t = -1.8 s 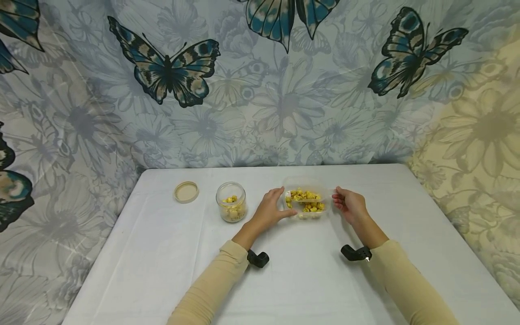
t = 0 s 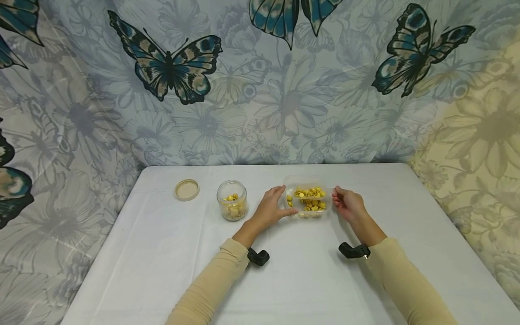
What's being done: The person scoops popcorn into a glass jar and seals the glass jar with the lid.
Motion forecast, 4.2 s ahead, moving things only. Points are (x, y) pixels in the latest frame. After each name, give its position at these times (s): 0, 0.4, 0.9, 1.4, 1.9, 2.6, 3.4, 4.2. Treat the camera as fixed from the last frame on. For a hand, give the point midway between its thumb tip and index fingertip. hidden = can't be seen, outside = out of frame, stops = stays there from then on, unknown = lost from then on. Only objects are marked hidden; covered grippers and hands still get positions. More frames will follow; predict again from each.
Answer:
clear plastic scoop: (314, 192) (315, 193) (315, 193) (315, 191) (312, 185) (307, 180) (298, 176) (285, 176)
left hand: (299, 198) (299, 199) (299, 198) (299, 198) (296, 196) (292, 190) (279, 184) (258, 183)
right hand: (343, 187) (344, 186) (346, 185) (345, 182) (342, 174) (337, 170) (328, 165) (315, 163)

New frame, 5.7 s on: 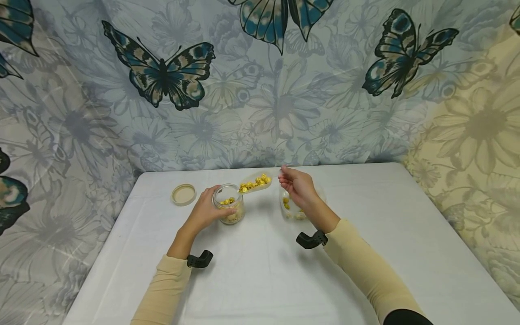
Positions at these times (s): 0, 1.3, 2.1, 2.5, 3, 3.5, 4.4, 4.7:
right hand: (288, 168) (275, 158) (282, 161) stops

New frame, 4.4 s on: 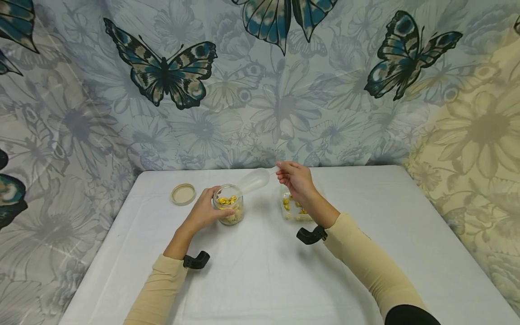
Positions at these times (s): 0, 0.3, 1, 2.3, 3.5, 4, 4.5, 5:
clear plastic scoop: (257, 180) (258, 178) (264, 172) (288, 164) (308, 172) (316, 176) (319, 181) (315, 183)
left hand: (234, 199) (234, 198) (236, 193) (263, 182) (288, 191) (290, 196) (292, 201) (294, 201)
right hand: (284, 163) (285, 162) (293, 156) (320, 147) (338, 150) (341, 155) (338, 159) (326, 166)

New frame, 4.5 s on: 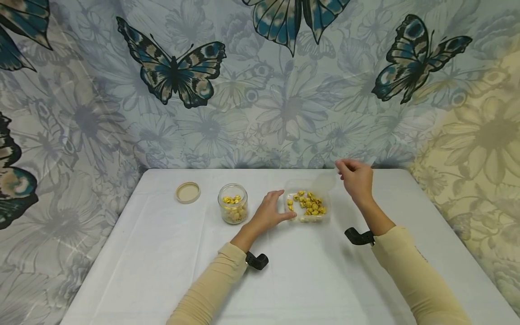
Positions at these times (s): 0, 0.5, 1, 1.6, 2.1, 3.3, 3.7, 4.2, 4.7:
clear plastic scoop: (324, 182) (320, 185) (321, 188) (320, 197) (311, 203) stops
right hand: (344, 161) (332, 167) (334, 169) (341, 178) (336, 191) stops

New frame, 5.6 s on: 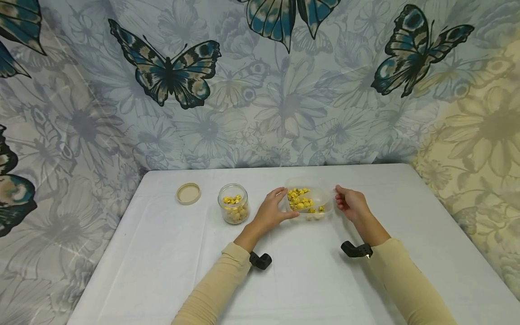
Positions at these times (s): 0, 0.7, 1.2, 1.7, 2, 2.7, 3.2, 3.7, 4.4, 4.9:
clear plastic scoop: (315, 197) (315, 196) (315, 196) (315, 195) (315, 195) (313, 194) (309, 191) (304, 186) (291, 182) (278, 180)
right hand: (343, 189) (343, 189) (344, 187) (345, 186) (345, 185) (343, 180) (340, 176) (333, 171) (322, 165) (311, 165)

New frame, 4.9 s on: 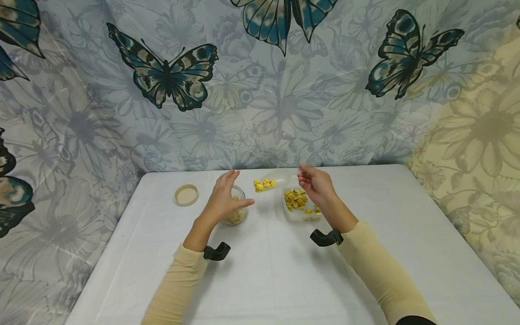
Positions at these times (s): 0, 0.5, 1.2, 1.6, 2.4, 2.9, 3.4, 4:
clear plastic scoop: (275, 181) (263, 182) (259, 184) (255, 181) (253, 177) (256, 178) stops
left hand: (253, 186) (243, 191) (236, 199) stops
right hand: (307, 165) (295, 170) (288, 171) (284, 164) (279, 159) (282, 160) stops

